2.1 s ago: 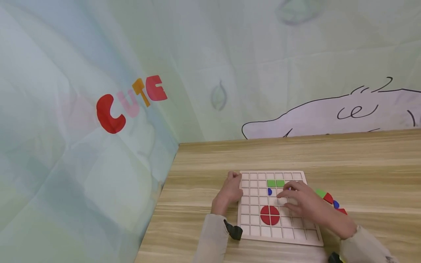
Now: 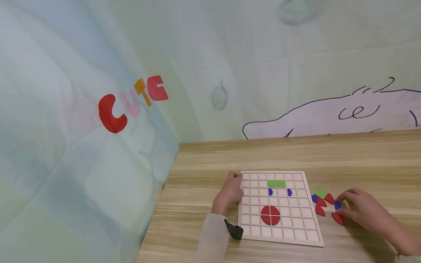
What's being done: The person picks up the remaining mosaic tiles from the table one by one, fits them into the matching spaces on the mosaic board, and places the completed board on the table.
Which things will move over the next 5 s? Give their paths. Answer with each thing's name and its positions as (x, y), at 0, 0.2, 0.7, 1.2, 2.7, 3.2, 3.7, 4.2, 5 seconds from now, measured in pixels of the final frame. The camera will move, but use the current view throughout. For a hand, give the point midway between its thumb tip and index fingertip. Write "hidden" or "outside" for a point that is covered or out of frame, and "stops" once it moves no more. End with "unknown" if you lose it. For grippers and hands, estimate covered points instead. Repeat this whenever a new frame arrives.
blue semicircle tile: (337, 205) (337, 205) (337, 205) (337, 205) (309, 190) (294, 193) (284, 198) (275, 199) (272, 199)
right hand: (326, 206) (325, 206) (324, 206) (324, 206) (297, 192) (283, 194) (273, 199) (265, 200) (262, 200)

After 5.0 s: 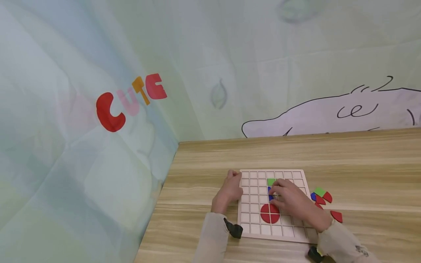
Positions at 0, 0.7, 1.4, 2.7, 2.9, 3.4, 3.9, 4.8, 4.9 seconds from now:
right hand: (261, 199) (262, 199) (262, 199) (288, 192) (299, 191) (309, 199) stops

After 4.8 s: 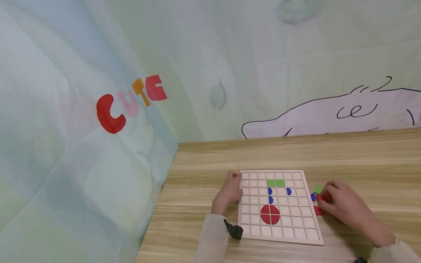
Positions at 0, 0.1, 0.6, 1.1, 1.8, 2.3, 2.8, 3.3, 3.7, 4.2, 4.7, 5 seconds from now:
red quarter-circle tile: (319, 198) (319, 197) (311, 192) (299, 194) (286, 206) (284, 210) stops
right hand: (309, 199) (309, 198) (299, 193) (288, 196) (276, 208) (275, 211) (275, 211) (276, 210) (276, 211) (278, 209) (298, 194) (308, 196)

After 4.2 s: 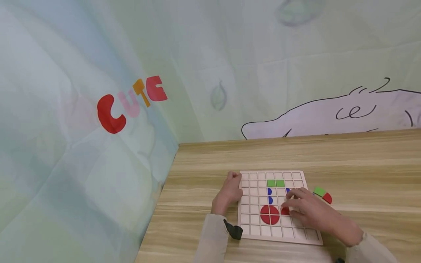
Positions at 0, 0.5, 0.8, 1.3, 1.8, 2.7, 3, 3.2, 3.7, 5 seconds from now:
red quarter-circle tile: (328, 198) (328, 198) (328, 198) (327, 198) (327, 198) (328, 199) (329, 200) (328, 201) (324, 201) (290, 211)
right hand: (277, 209) (297, 194) (307, 197) (316, 199) (317, 200) (315, 202) (317, 202) (317, 203) (313, 201) (282, 208)

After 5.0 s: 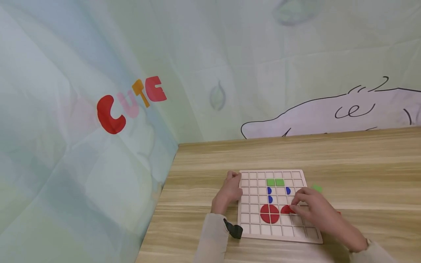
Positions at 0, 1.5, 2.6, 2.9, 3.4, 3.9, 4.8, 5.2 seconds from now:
red quarter-circle tile: (290, 210) (286, 219) stops
right hand: (282, 207) (278, 216) (276, 219) (276, 218) (287, 211) (309, 210) (306, 209) (302, 207)

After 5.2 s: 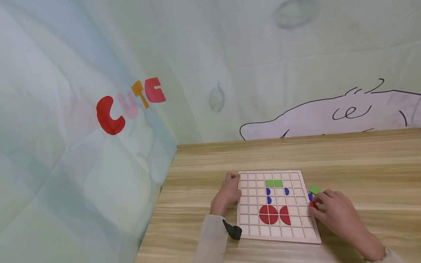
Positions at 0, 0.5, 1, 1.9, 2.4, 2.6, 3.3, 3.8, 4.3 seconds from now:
red quarter-circle tile: (313, 205) (304, 204) (294, 208) stops
right hand: (301, 207) (292, 205) (284, 209) (281, 209) (285, 207) (286, 208) (309, 196) (321, 205) (323, 214)

